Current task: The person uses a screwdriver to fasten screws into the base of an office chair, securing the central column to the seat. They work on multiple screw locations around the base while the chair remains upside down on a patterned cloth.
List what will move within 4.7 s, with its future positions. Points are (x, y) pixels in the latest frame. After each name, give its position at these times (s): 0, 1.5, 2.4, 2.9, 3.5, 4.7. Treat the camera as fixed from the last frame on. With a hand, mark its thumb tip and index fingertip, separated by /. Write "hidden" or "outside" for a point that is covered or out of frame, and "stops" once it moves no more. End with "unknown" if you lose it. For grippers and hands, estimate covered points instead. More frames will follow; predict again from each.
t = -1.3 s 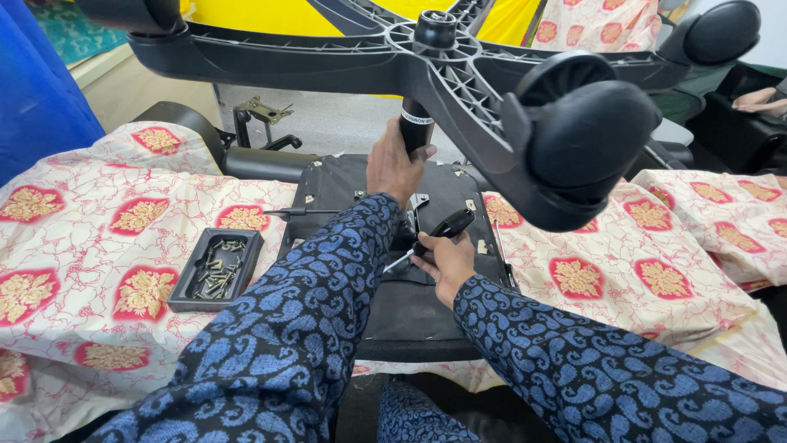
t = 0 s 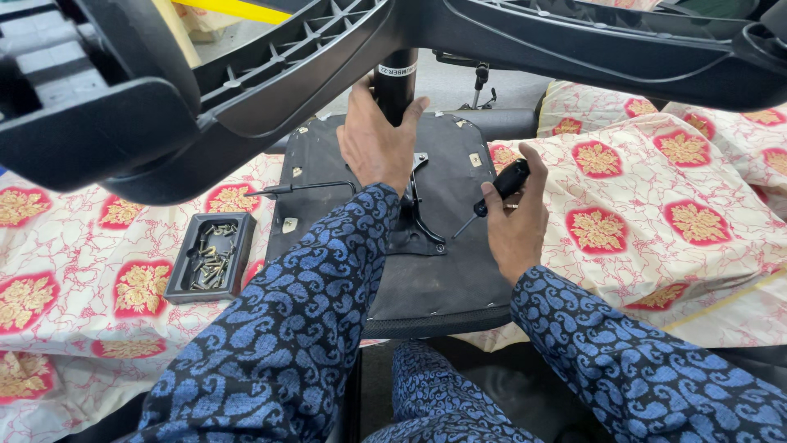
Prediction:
black-handled screwdriver: (498, 191) (517, 128) (504, 100) (506, 108) stops
left hand: (426, 102)/(375, 82) (429, 251)/(378, 178) stops
right hand: (486, 189)/(525, 147) (511, 124)/(531, 100) (496, 93)/(501, 72) (504, 88)/(507, 76) (503, 85)/(504, 76) (499, 87)/(501, 83)

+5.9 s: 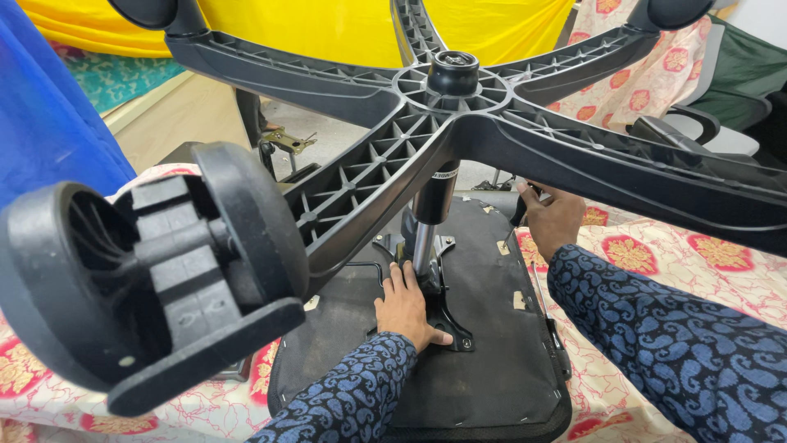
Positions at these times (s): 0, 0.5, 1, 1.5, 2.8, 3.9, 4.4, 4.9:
left hand: (451, 343)/(403, 263) (451, 341)/(403, 261) (451, 342)/(404, 262) (452, 342)/(404, 263) (457, 330)/(405, 262) (453, 321)/(404, 265) stops
right hand: (519, 187)/(527, 176) (520, 184)/(525, 175) (532, 187)/(539, 187) (545, 191)/(546, 192) (538, 184)/(543, 181) (521, 184)/(525, 176) (520, 187)/(518, 176) (527, 189)/(525, 172)

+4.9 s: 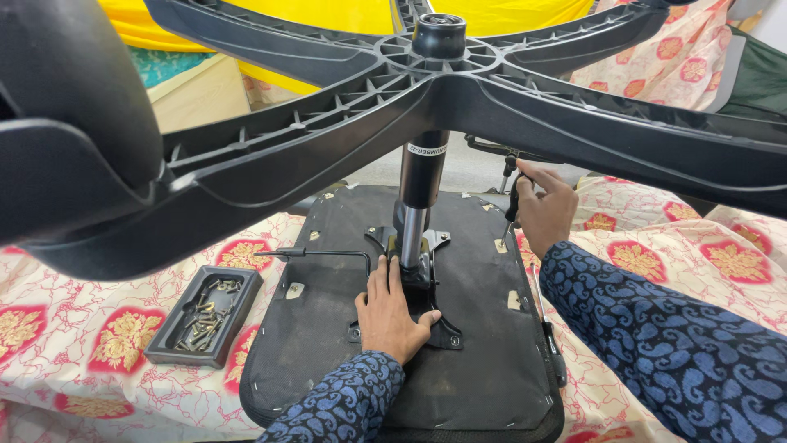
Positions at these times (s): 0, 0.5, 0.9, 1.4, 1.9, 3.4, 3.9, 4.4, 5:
left hand: (438, 316)/(390, 260) (436, 315)/(390, 259) (434, 315)/(388, 260) (433, 315)/(387, 260) (431, 314)/(385, 261) (428, 315)/(382, 262) (428, 317)/(383, 263) (425, 280)/(382, 254) (439, 191)/(395, 176)

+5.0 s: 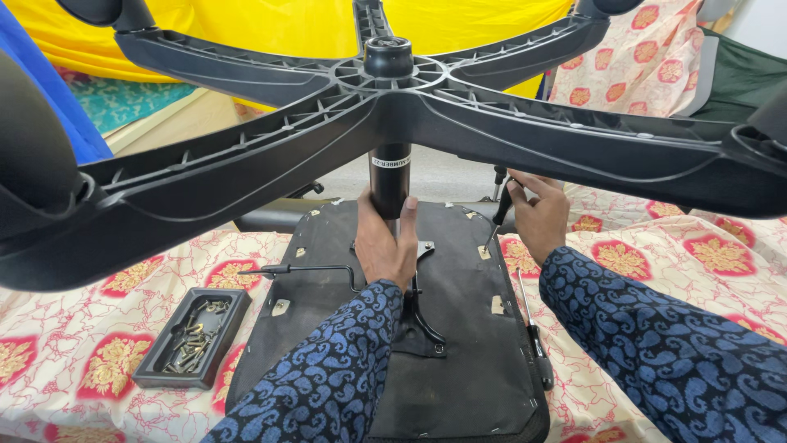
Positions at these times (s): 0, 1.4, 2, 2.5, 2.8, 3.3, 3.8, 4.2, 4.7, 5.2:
left hand: (413, 198)/(374, 187) (434, 248)/(406, 264) (505, 291)/(470, 244) (511, 296)/(483, 246) (511, 296)/(484, 246) (509, 302)/(480, 244) (509, 302)/(479, 244) unknown
right hand: (510, 183)/(510, 167) (487, 182)/(486, 167) (502, 182)/(502, 178) (512, 180)/(511, 175) (525, 181)/(518, 163) (518, 183)/(511, 167) (508, 185)/(504, 167) (507, 184)/(506, 173) stops

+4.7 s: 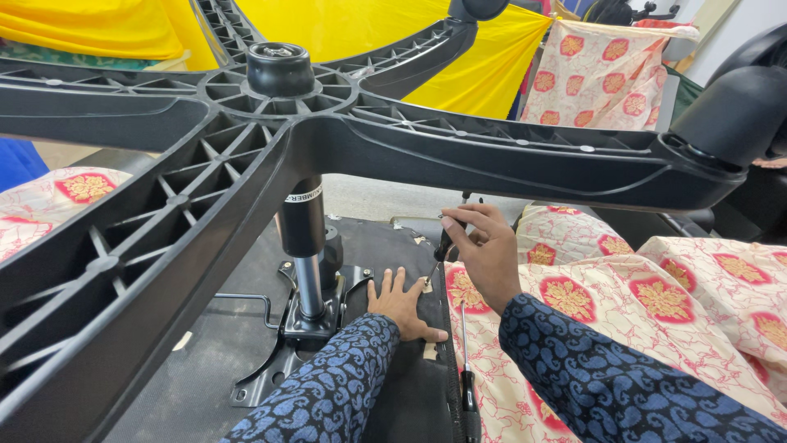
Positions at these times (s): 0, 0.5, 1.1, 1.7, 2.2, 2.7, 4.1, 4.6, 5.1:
right hand: (445, 223)/(443, 211) (446, 228)/(444, 212) (449, 220)/(447, 209) (451, 226)/(451, 206) (450, 222)/(450, 200) (458, 220)/(458, 200) stops

